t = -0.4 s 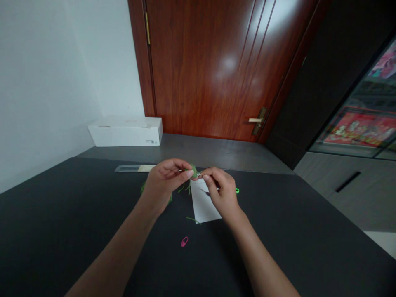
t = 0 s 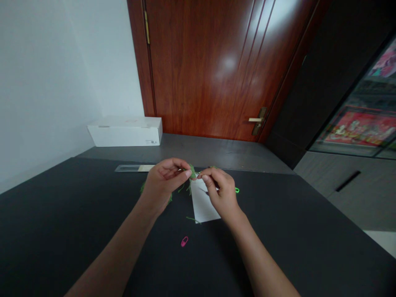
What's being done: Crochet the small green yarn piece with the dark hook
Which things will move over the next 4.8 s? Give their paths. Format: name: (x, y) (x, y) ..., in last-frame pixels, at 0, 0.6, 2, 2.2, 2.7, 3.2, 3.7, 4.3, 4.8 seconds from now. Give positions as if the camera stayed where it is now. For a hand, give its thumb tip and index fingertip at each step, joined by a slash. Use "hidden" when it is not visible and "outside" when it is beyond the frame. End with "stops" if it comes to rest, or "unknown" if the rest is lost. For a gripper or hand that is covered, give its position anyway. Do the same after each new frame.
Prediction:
thin metal yarn needle: (199, 174) (198, 175) (197, 176) (198, 175) (195, 172) (193, 172) (191, 170) (197, 172) (198, 172)
left hand: (192, 174)/(188, 169) (192, 175)/(188, 170) (194, 175)/(188, 171) (195, 176)/(190, 172) (191, 170)/(185, 164) (197, 176)/(194, 169) (193, 173)/(191, 167) (191, 170)/(188, 169) (187, 167)/(186, 169)
right hand: (204, 175)/(196, 181) (202, 176)/(197, 182) (200, 175)/(196, 183) (200, 176)/(199, 186) (201, 175)/(203, 183) (199, 175)/(201, 184) (201, 175)/(202, 182) (205, 170)/(204, 174) (195, 180)/(197, 169)

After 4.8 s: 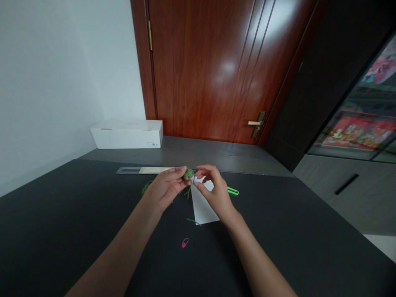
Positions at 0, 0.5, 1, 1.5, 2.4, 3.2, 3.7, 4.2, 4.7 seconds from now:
small green crocheted piece: (189, 174) (189, 176) (195, 181) stops
left hand: (188, 169)/(187, 171) (189, 173)/(188, 173) (197, 178)/(196, 180) (201, 180)/(198, 178) (199, 179)/(198, 178) (197, 184)/(198, 180) (194, 182)/(197, 180) (192, 179)/(196, 182) (192, 179)/(197, 182)
right hand: (196, 182)/(198, 171) (192, 185)/(188, 185) (201, 176)/(203, 178) (212, 169)/(212, 175) (204, 176)/(205, 181) (205, 176)/(204, 183) (204, 176)/(203, 184) (203, 176)/(202, 181) (204, 178)/(202, 180)

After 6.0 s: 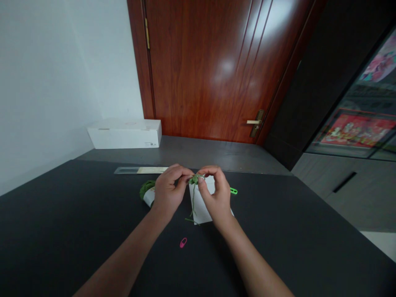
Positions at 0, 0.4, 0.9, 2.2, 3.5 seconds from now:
small green crocheted piece: (194, 179) (193, 182) (196, 177) (206, 172) (198, 177)
thin metal yarn needle: (199, 175) (197, 174) (194, 172) (173, 165) (188, 206)
left hand: (188, 174)/(194, 180) (188, 177)/(194, 182) (187, 172)/(191, 177) (168, 165)/(172, 168) (193, 174)/(191, 173)
right hand: (201, 178)/(202, 175) (200, 179)/(198, 180) (194, 181)/(201, 165) (211, 169)/(209, 173) (200, 173)/(201, 180)

